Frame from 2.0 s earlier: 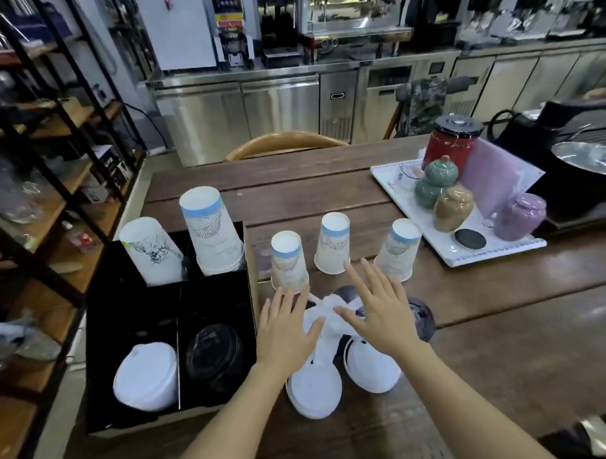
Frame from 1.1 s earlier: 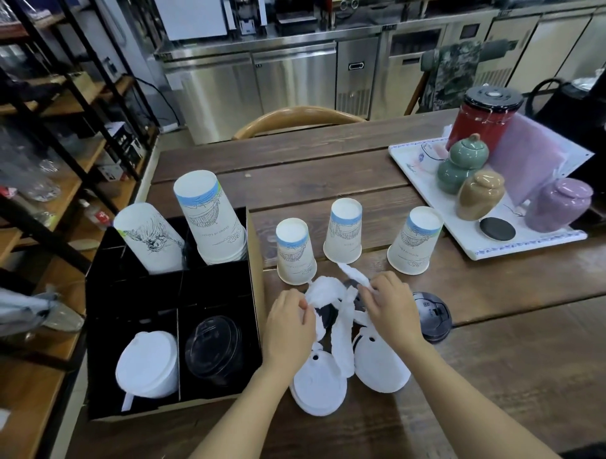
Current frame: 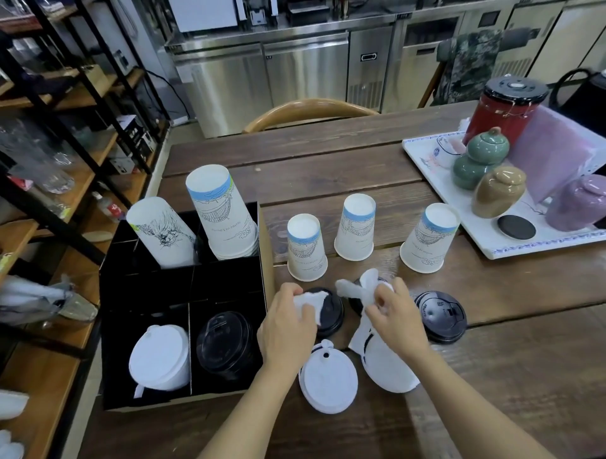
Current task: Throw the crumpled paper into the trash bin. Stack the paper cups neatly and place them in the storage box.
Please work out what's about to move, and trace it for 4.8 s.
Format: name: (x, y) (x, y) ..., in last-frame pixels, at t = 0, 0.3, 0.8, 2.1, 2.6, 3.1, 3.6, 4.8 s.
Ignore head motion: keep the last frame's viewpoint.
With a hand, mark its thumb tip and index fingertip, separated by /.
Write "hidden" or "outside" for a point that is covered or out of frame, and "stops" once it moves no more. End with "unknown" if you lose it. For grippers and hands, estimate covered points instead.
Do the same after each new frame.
crumpled white paper piece: (311, 303) (345, 305) (387, 289) outside outside outside outside hidden
crumpled white paper strip: (366, 301) (388, 298) (417, 306) outside outside outside outside hidden
left hand: (303, 297)/(301, 289) (349, 302)/(338, 299) (389, 302)/(390, 291) outside outside unknown
right hand: (372, 301)/(382, 307) (398, 304)/(410, 307) (414, 301)/(431, 305) (170, 389)/(154, 434) outside unknown

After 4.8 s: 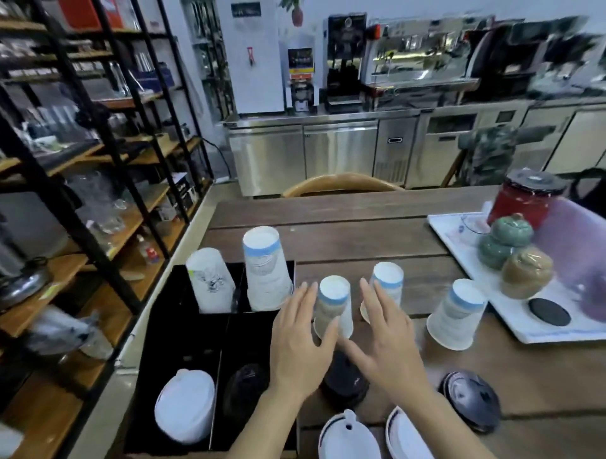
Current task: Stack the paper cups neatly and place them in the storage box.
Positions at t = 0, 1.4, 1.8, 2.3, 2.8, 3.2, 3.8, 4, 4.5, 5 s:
white paper cup with blue band: (333, 306) (367, 261) (392, 262) (385, 290) (416, 247) (477, 248) (459, 301) (461, 306) (438, 265) (323, 195)
white paper cup with blue band: (385, 289) (385, 289) (385, 289) (385, 289) (410, 271) (470, 274) hidden hidden hidden hidden
white paper cup with blue band: (457, 314) (457, 314) (457, 314) (457, 314) (457, 314) (457, 314) (457, 314) (460, 321) (435, 292) (303, 237)
left hand: (338, 318)/(315, 279) (364, 244)/(355, 234) (369, 247)/(364, 245) (384, 273)/(384, 268) (404, 233)/(407, 230) (468, 240)/(470, 235) (463, 282)/(459, 289) (467, 288)/(456, 291) (431, 248)/(431, 252) (299, 178)/(308, 176)
right hand: (336, 334)/(361, 276) (353, 256)/(372, 223) (386, 256)/(401, 232) (372, 292)/(385, 270) (402, 247)/(418, 220) (462, 248)/(483, 220) (444, 302)/(468, 271) (442, 316)/(468, 288) (416, 280)/(446, 254) (297, 219)/(325, 177)

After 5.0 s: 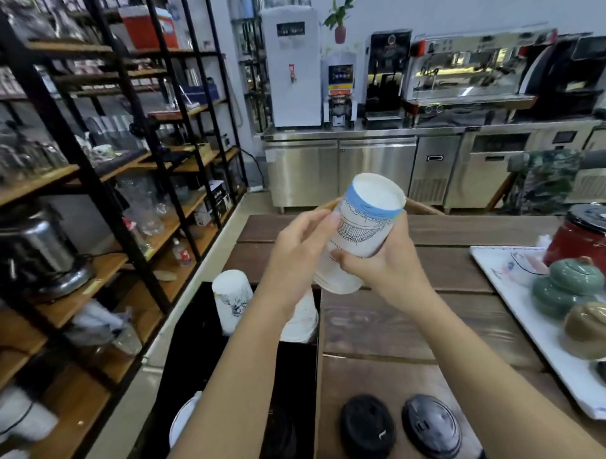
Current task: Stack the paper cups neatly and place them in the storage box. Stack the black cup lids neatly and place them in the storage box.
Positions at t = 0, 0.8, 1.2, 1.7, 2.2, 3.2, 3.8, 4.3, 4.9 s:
white paper cup with blue band: (360, 230) (292, 279) stops
black plastic cup lid: (367, 428) (367, 428) (367, 428) (367, 428) (365, 423) (383, 429) (430, 422) (429, 421) (433, 426)
black plastic cup lid: (432, 427) (432, 427) (432, 427) (432, 427) (432, 427) (432, 427) (432, 427) (432, 427) (432, 453)
left hand: (336, 214)/(346, 212) (296, 268)/(298, 254) (300, 271)/(297, 256) (381, 389)/(369, 353) (368, 418)/(338, 402) (369, 423)/(360, 413) (416, 424)/(399, 405) (419, 425)/(400, 406) (428, 431)/(417, 411)
right hand: (330, 256)/(363, 211) (279, 302)/(282, 251) (284, 302)/(293, 248) (368, 400)/(379, 376) (361, 446)/(379, 405) (394, 437)/(392, 406) (441, 423)/(448, 405) (439, 421)/(446, 407) (434, 433)/(441, 407)

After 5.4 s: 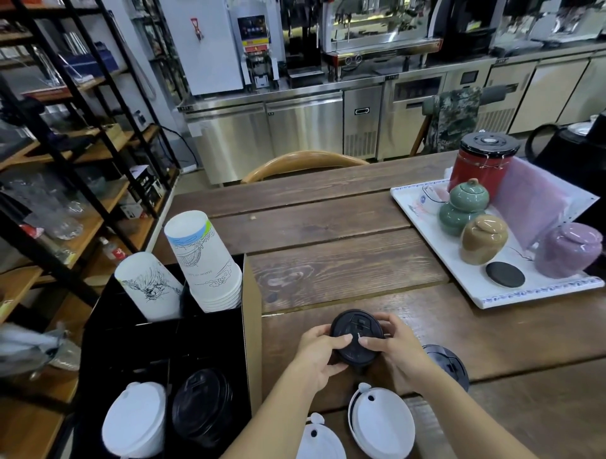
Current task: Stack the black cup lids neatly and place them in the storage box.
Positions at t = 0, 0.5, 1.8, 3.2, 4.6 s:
black plastic cup lid: (357, 337) (390, 347) (472, 371) (395, 365) (185, 390)
black plastic cup lid: (358, 362) (398, 376) (479, 389) hidden hidden
black plastic cup lid: (447, 367) (447, 367) (424, 372) (389, 388) (214, 397)
left hand: (352, 341)/(341, 326) (385, 351)/(373, 334) (441, 381)/(428, 368) (408, 357)/(382, 345) (167, 385)/(177, 389)
right hand: (357, 342)/(365, 319) (391, 350)/(399, 326) (476, 374)/(471, 367) (400, 359)/(396, 343) (183, 374)/(210, 377)

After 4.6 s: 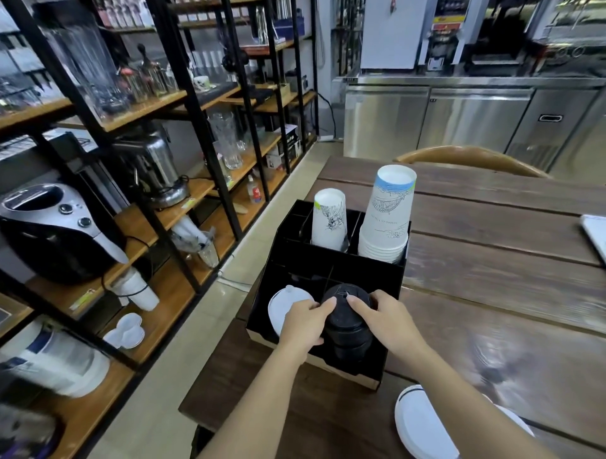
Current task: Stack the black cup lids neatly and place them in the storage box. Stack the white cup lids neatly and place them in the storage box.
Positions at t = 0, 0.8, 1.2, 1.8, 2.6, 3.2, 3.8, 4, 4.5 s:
black plastic cup lid: (345, 307) (375, 318) (371, 313) (353, 311) (345, 313) stops
white plastic cup lid: (421, 423) (421, 423) (421, 423) (421, 423) (421, 423) (428, 427) (511, 423) (541, 439) (533, 452)
left hand: (333, 296)/(330, 304) (374, 297)/(377, 291) (377, 307)/(379, 309) (353, 302)/(337, 283) (426, 317)/(425, 302) (419, 428)/(404, 391) (498, 410)/(481, 388) (528, 422)/(510, 406) (520, 432)/(505, 423)
right hand: (350, 294)/(362, 307) (393, 315)/(401, 298) (392, 349)/(401, 321) (362, 336)/(373, 304) (413, 355)/(422, 333) outside/(442, 383) outside/(522, 388) outside/(555, 399) outside/(541, 410)

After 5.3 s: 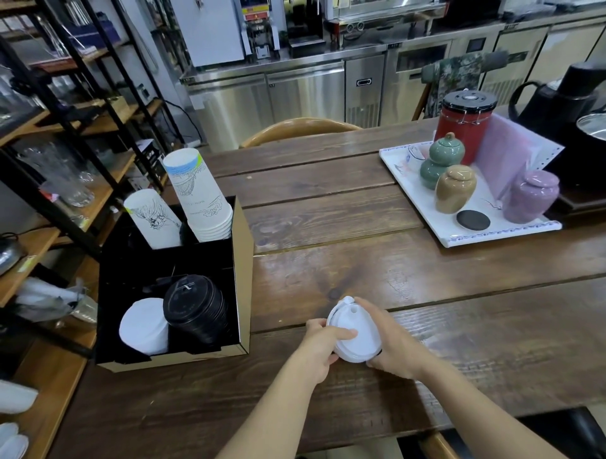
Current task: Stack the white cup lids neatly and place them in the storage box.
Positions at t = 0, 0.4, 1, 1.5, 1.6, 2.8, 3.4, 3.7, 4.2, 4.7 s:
white plastic cup lid: (354, 331) (345, 310) (317, 301) (223, 268) (180, 267) (79, 306) (74, 304) (23, 289) stops
white plastic cup lid: (348, 354) (330, 318) (307, 305) hidden hidden hidden hidden hidden hidden hidden
left hand: (358, 333)/(336, 321) (336, 285)/(347, 291) (308, 271)/(325, 280) (253, 261)/(255, 249) (222, 257)/(231, 246) (115, 297)/(131, 302) (118, 289)/(113, 288) (101, 247)/(102, 240) (185, 199)/(167, 174) (196, 202)/(180, 172)
right hand: (359, 359)/(349, 295) (335, 344)/(343, 277) (321, 337)/(316, 270) (248, 307)/(258, 227) (221, 302)/(222, 225) (130, 294)/(143, 287) (130, 293)/(150, 285) (138, 242)/(149, 243) (183, 215)/(213, 178) (175, 218)/(186, 178)

